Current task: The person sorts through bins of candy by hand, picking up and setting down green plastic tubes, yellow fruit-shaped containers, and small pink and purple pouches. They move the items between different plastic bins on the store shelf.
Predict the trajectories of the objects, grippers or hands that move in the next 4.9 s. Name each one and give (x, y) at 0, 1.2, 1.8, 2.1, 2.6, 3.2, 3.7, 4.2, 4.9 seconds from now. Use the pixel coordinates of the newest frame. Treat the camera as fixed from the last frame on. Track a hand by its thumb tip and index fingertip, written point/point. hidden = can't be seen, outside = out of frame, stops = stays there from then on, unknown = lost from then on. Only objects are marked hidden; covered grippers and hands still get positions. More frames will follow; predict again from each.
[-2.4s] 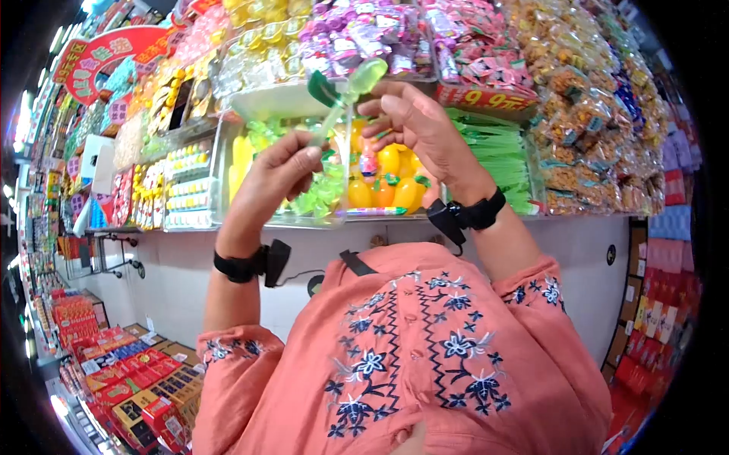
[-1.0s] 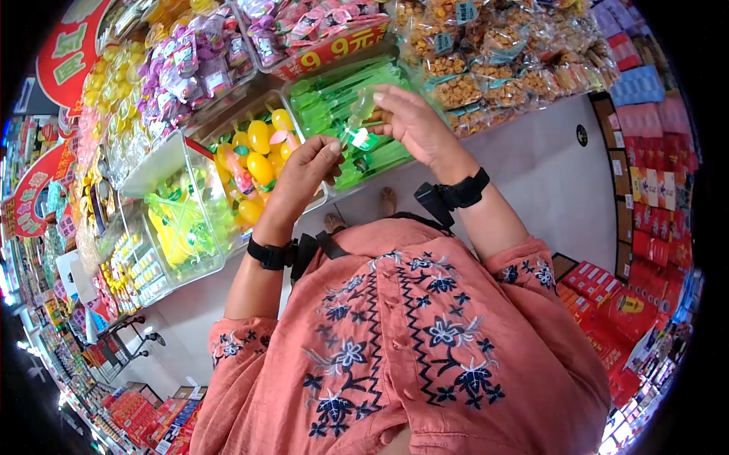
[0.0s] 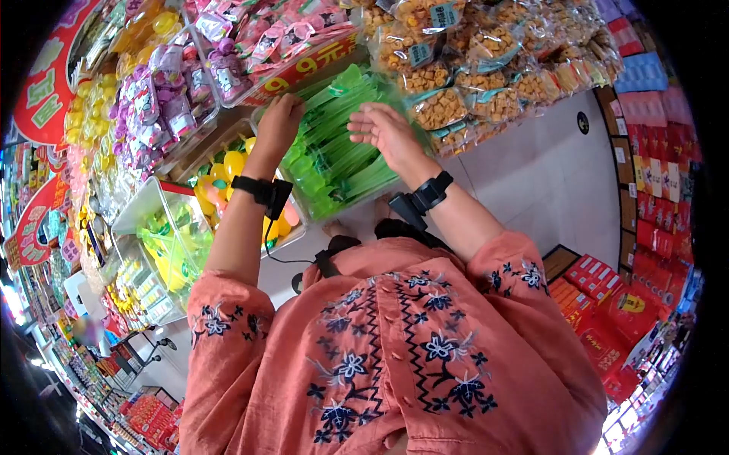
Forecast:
green rose-shaped jelly tube: hidden hidden hidden hidden (186, 235) (135, 271) (211, 262) (248, 230) (291, 174)
left hand: (301, 107)/(297, 102) (325, 121)/(316, 98) (151, 181)/(152, 168) (131, 237)/(136, 237) (179, 237)/(174, 233) (144, 286)/(142, 283) (217, 259)/(209, 248) (256, 246)/(255, 237) (283, 199)/(279, 192)
right hand: (369, 108)/(361, 108) (360, 141)/(354, 142) (293, 159)/(290, 161) (241, 203)/(243, 204) (198, 233)/(201, 231) (136, 250)/(140, 246) (180, 219)/(181, 211) (242, 166)/(235, 173) (319, 150)/(318, 153)

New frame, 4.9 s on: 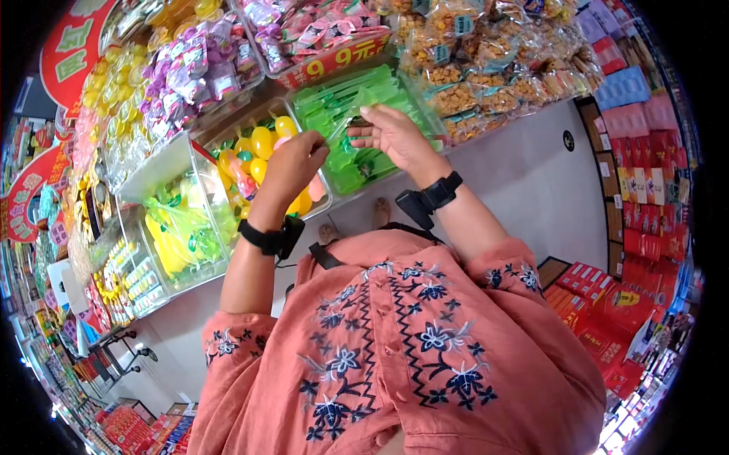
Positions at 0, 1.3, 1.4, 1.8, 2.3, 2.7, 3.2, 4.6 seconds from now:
green rose-shaped jelly tube: (338, 130) (362, 86) (358, 84) hidden hidden hidden hidden hidden
green rose-shaped jelly tube: hidden hidden hidden hidden hidden (175, 211) (137, 198) (328, 125)
left hand: (327, 152)/(321, 148) (347, 93)/(348, 89) (350, 89)/(348, 83) (291, 111)/(280, 106) (152, 204)/(153, 212) (164, 201)/(162, 205) (127, 194)/(136, 198) (327, 138)/(325, 133)
right hand: (368, 109)/(364, 115) (389, 98)/(391, 92) (388, 98)/(391, 93) (317, 107)/(318, 120) (251, 164)/(250, 168) (233, 172)/(233, 176) (200, 169)/(201, 170) (323, 153)/(318, 154)

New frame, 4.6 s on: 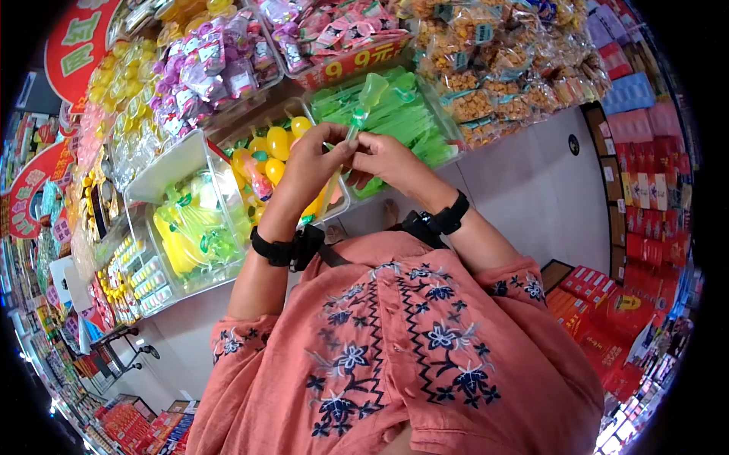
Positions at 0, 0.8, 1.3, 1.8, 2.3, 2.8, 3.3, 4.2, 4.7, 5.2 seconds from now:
green rose-shaped jelly tube: (354, 129) (359, 133) (366, 118) (368, 112) (369, 116) hidden hidden hidden hidden hidden
green rose-shaped jelly tube: hidden hidden hidden hidden hidden hidden hidden (182, 218) (165, 212) (246, 192)
left hand: (353, 142)/(349, 136) (336, 148)/(332, 143) (350, 127)/(347, 123) (350, 122)/(347, 116) (351, 129)/(347, 126) (338, 106)/(330, 93) (124, 202)/(127, 204) (176, 222)/(178, 231) (167, 224)/(170, 226) (249, 206)/(249, 208)
right hand: (349, 157)/(343, 158) (377, 123)/(370, 125) (391, 114)/(384, 115) (393, 111)/(386, 110) (397, 118)/(389, 116) (383, 121)/(374, 125) (277, 152)/(271, 160) (227, 195)/(227, 201) (187, 167)/(187, 162) (260, 120)/(253, 127)

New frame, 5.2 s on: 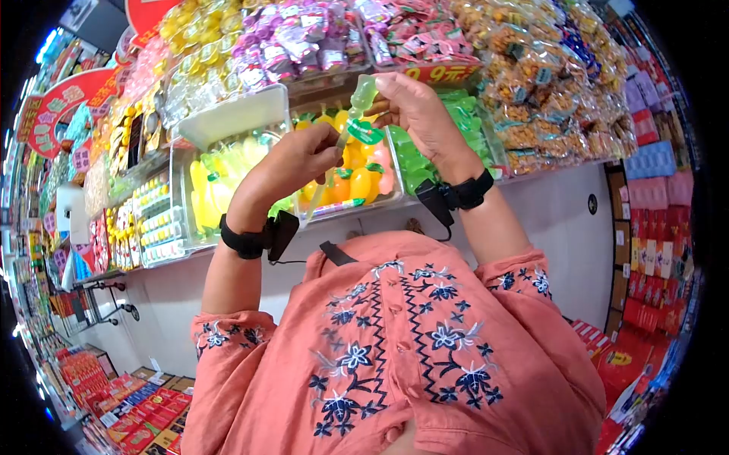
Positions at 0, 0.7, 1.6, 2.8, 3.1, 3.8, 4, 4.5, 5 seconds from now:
green rose-shaped jelly tube: (343, 139) (422, 141) (449, 129) (455, 142) (454, 141) hidden hidden hidden hidden
left hand: (340, 153)/(335, 157) (415, 156)/(407, 154) (432, 145)/(425, 128) (449, 140)/(441, 138) (449, 139)/(443, 135) (460, 125)/(452, 118) (465, 92)/(453, 83) (222, 135)/(216, 141) (235, 178)/(243, 175)
right hand: (386, 78)/(367, 86) (471, 107)/(454, 105) (493, 121)/(482, 109) (494, 153)/(486, 149) (495, 156)/(487, 153) (488, 145)/(478, 142) (471, 123)/(459, 122) (380, 127)/(369, 130) (361, 131)/(352, 135)

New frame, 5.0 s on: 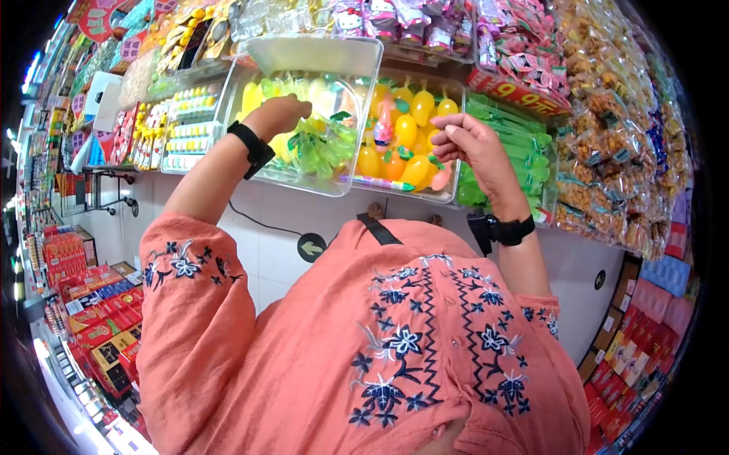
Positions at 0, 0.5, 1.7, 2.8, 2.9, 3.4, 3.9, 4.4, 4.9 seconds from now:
green rose-shaped jelly tube: (312, 123) (288, 101) (506, 131) (519, 147) (518, 147) (509, 163) (510, 192) stops
left hand: (294, 115)/(303, 115) (272, 98)/(277, 86) (493, 138)/(488, 122) (503, 150)/(504, 135) (502, 150)/(504, 133) (491, 162)/(492, 147) (498, 187)/(498, 181) (512, 183)/(511, 176) (509, 186)/(512, 179)
right hand: (452, 127)/(439, 126) (446, 124)/(434, 122) (555, 145)/(537, 131) (562, 156)/(549, 148) (558, 157)/(549, 146) (546, 172)/(538, 168) (545, 203)/(538, 202) (553, 217)/(548, 213) (554, 214)/(548, 210)

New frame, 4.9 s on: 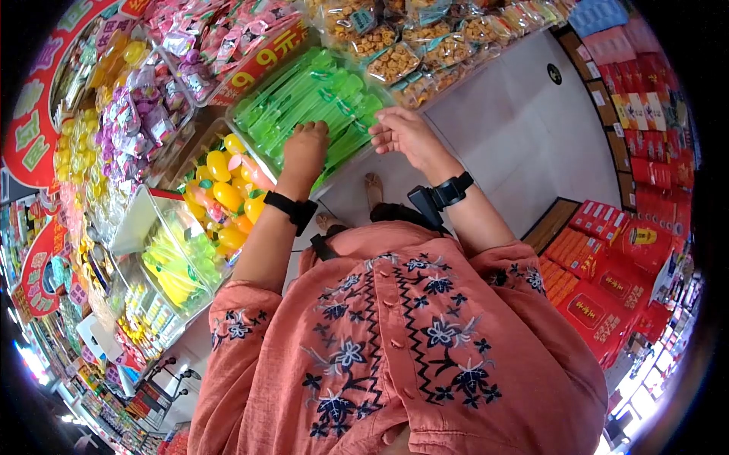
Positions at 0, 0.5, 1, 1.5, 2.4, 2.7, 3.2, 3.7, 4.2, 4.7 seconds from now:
green rose-shaped jelly tube: hidden hidden hidden (178, 269) (133, 270) (169, 239) (251, 178) (326, 151) (344, 142) (341, 141)
left hand: (327, 139)/(322, 132) (255, 141)/(245, 132) (123, 256)/(125, 256) (162, 272)/(164, 282) (142, 278)/(134, 282) (176, 253)/(168, 248) (246, 195)/(236, 189) (304, 162)/(300, 155) (329, 150)/(326, 146) (328, 155)/(326, 148)
right hand: (382, 115)/(376, 117) (324, 112)/(318, 116) (190, 188)/(193, 193) (161, 247)/(165, 248) (122, 249)/(129, 237) (167, 201)/(167, 200) (293, 137)/(280, 127) (394, 100)/(387, 104) (414, 104)/(406, 111) (404, 105)/(395, 110)

